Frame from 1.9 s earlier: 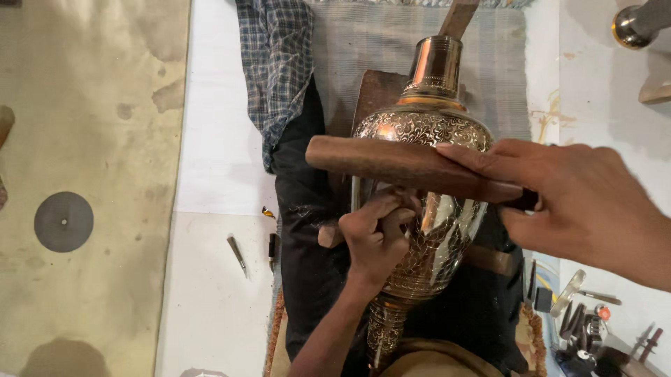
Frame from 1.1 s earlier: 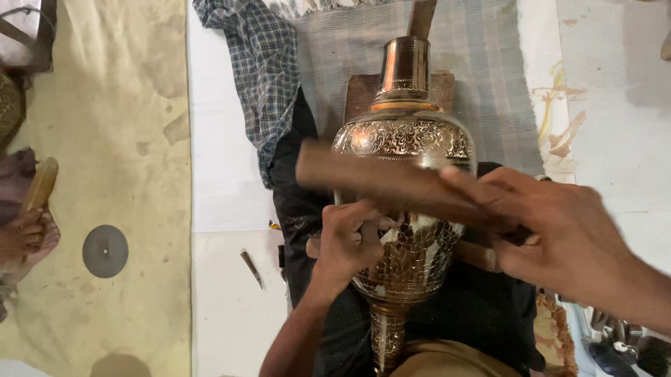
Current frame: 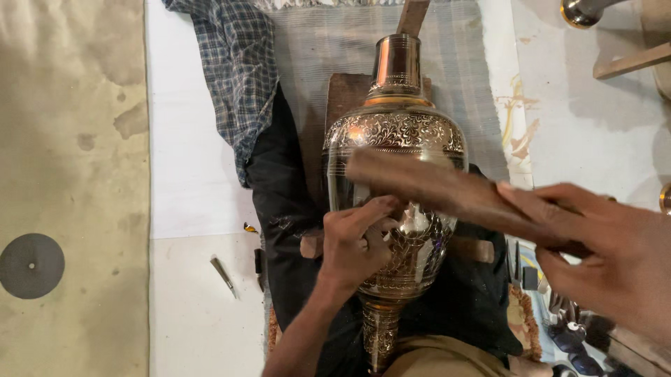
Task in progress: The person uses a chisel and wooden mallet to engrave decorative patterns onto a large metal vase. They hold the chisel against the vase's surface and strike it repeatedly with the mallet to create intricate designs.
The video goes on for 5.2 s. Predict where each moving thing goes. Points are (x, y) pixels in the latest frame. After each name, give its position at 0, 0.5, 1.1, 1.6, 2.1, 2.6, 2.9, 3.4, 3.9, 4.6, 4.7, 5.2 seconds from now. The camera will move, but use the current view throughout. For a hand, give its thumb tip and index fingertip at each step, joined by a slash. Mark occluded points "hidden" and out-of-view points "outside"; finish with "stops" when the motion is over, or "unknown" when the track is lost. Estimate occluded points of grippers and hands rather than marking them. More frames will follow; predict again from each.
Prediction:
flat wooden mallet stick: (482, 203) (414, 182) (524, 225) (507, 168) outside (605, 135) (548, 180) (541, 180) outside (545, 210) (529, 224) (522, 252)
small metal chisel: (396, 213) (385, 221) (390, 183) (411, 189) (410, 193) (408, 197) (431, 192) (410, 192) (422, 200) (436, 210) (443, 213) (453, 220)
left hand: (382, 219)/(396, 204) (377, 212)/(388, 197) (411, 197)/(405, 178) (403, 188)/(406, 176) (403, 198)/(394, 189) (396, 204)/(416, 183) (406, 205)/(432, 186) (404, 187)/(410, 184) (383, 207)/(390, 196) (400, 211)/(427, 205) (407, 204)/(436, 207) (425, 199)/(468, 219)
right hand: (532, 250)/(501, 178) (486, 205)/(411, 153) (492, 278)/(516, 236) (480, 233)/(494, 184) (526, 190)/(510, 129) (517, 214)/(509, 149) (501, 256)/(509, 203) (489, 261)/(498, 209) (528, 203)/(512, 147) (483, 272)/(507, 232) (473, 281)/(499, 244) (446, 301)/(468, 278)

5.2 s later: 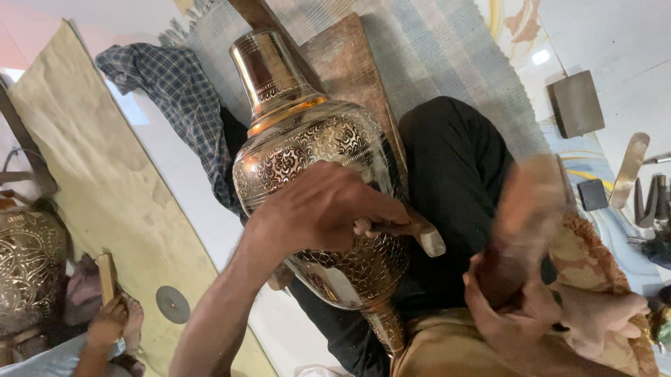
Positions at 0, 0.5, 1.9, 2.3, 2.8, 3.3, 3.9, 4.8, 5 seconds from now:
flat wooden mallet stick: (519, 236) (471, 189) (542, 94) (542, 94) (542, 94) (542, 94) (550, 88) (586, 114) (478, 169)
small metal chisel: (396, 228) (201, 188) hidden hidden hidden hidden (289, 265) (299, 196) (311, 194)
large engraved metal vase: (322, 199) (322, 199) (370, 128) (351, 149) (351, 149) (362, 152) (341, 157) stops
left hand: (357, 213)/(417, 221) (227, 201)/(222, 185) (306, 70)/(324, 62) (285, 77)/(305, 69) (281, 88)/(281, 73) (303, 103)/(314, 95) (301, 246)/(292, 253) (320, 193)/(303, 180) (323, 195)/(305, 179)
right hand: (472, 281)/(494, 251) (472, 237)/(483, 193) (425, 215)/(422, 196) (393, 232)/(387, 216) (419, 259)/(404, 243) (431, 264)/(416, 247) (555, 111)/(574, 82) (568, 204)/(552, 151) (525, 237)/(499, 186)

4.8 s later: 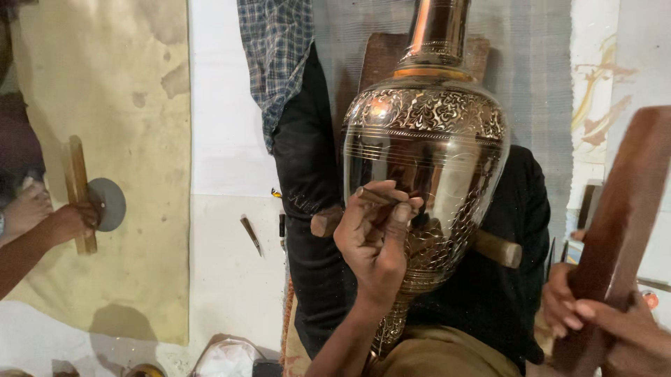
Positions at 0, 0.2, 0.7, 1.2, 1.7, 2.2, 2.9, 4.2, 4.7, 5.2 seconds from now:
flat wooden mallet stick: (619, 241) (551, 248) (452, 176) (453, 160) (570, 252) (614, 321) (531, 212) (542, 267) (565, 273) (607, 194)
small metal chisel: (380, 198) (389, 201) (394, 208) (413, 199) (477, 212) (484, 233) (426, 211) (495, 210) (493, 216) (471, 198)
left hand: (404, 205)/(396, 185) (397, 207)/(394, 185) (391, 208)/(387, 188) (397, 208)/(411, 195) (432, 210)/(488, 201) (461, 216)/(494, 230) (411, 214)/(446, 179) (439, 196)/(512, 199) (452, 197)/(514, 205) (421, 211)/(474, 185)
right hand: (551, 298)/(545, 252) (530, 314)/(522, 265) (515, 229)/(468, 147) (558, 213)/(484, 148) (566, 298)/(572, 242) (531, 310)/(548, 278) (583, 253)/(569, 203) (511, 319)/(544, 277) (526, 304)/(553, 274) (563, 265)/(585, 215)

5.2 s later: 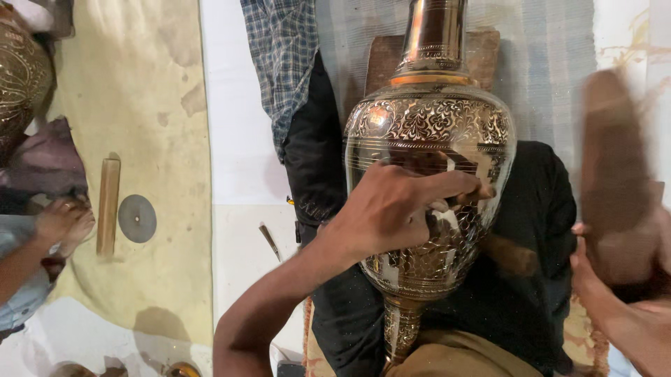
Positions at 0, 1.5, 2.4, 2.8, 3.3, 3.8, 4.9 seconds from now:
flat wooden mallet stick: (619, 188) (487, 171) (393, 172) (496, 167) (561, 264) (540, 277) (559, 235)
small metal chisel: (470, 197) (393, 210) (410, 209) (433, 204) (473, 231) (463, 209) (441, 217)
left hand: (419, 211)/(471, 183) (392, 216)/(389, 192) (395, 221)/(408, 202) (406, 228)/(426, 200) (428, 229)/(487, 225) (426, 217)/(480, 210) (410, 223)/(450, 206)
right hand: (578, 265)/(603, 211) (513, 231)/(511, 163) (507, 224)/(411, 163) (547, 245)/(506, 158) (559, 316)/(603, 270) (519, 321)/(571, 274) (551, 296)/(585, 236)

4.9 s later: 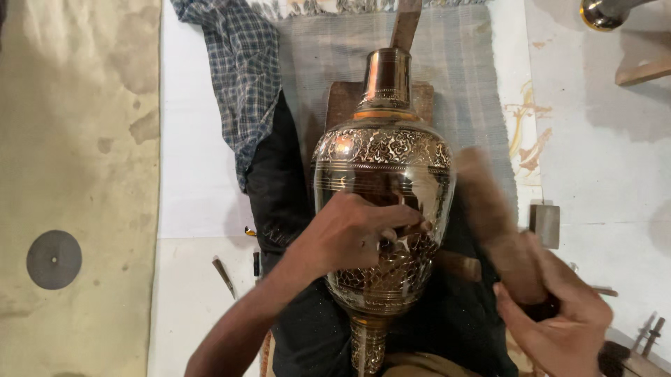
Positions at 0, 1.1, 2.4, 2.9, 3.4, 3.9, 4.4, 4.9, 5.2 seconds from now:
flat wooden mallet stick: (503, 241) (432, 206) (411, 177) (466, 225) (514, 275) (459, 295) (505, 302) (486, 251) (479, 245)
small metal chisel: (412, 228) (365, 236) (387, 219) (399, 226) (426, 238) (432, 234) (433, 245) (415, 226) (418, 218)
left hand: (384, 237)/(420, 218) (362, 232)/(356, 219) (372, 225)/(377, 204) (383, 244)/(409, 213) (389, 241)/(438, 231) (390, 225)/(448, 223) (393, 227)/(447, 237) (385, 236)/(424, 213) (375, 224)/(420, 204)
right hand: (503, 294)/(523, 239) (521, 230)/(422, 179) (473, 237)/(424, 163) (511, 267)/(504, 206) (490, 327)/(509, 270) (451, 342)/(475, 294) (480, 336)/(513, 304) (509, 302)/(514, 239) (483, 294)/(494, 239)

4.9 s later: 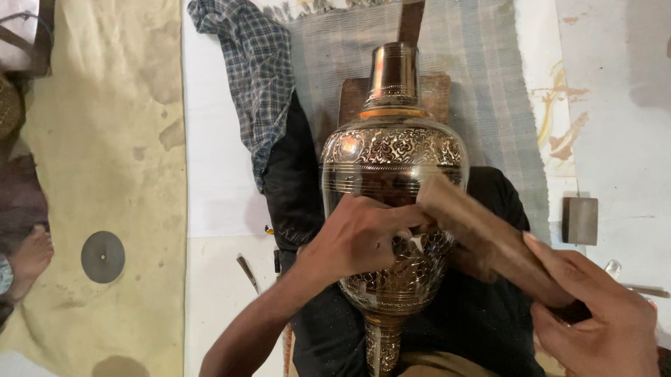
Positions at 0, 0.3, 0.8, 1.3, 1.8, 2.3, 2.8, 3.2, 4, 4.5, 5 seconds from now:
flat wooden mallet stick: (505, 251) (498, 244) (522, 276) (514, 180) (421, 190) (445, 167) (439, 178) (449, 194) (515, 247) (545, 261) (573, 301)
small metal chisel: (421, 228) (425, 220) (428, 237) (400, 216) (369, 229) (357, 221) (366, 230) (375, 229) (427, 205) (449, 215) (452, 234)
left hand: (393, 238)/(430, 215) (382, 226)/(425, 206) (393, 235)/(443, 227) (374, 234)/(396, 210) (362, 228)/(365, 213) (360, 228)/(348, 210) (357, 235)/(349, 208) (367, 227)/(375, 217) (393, 217)/(430, 184) (414, 208)/(464, 203) (427, 221)/(459, 223)
right hand: (531, 306)/(537, 238) (503, 296)/(514, 238) (531, 305)/(545, 255) (540, 251)/(518, 181) (505, 207)/(404, 171) (490, 185)/(400, 148) (469, 213)/(367, 169) (489, 226)/(390, 167) (515, 307)/(534, 247) (518, 301)/(552, 264) (509, 324)/(531, 299)

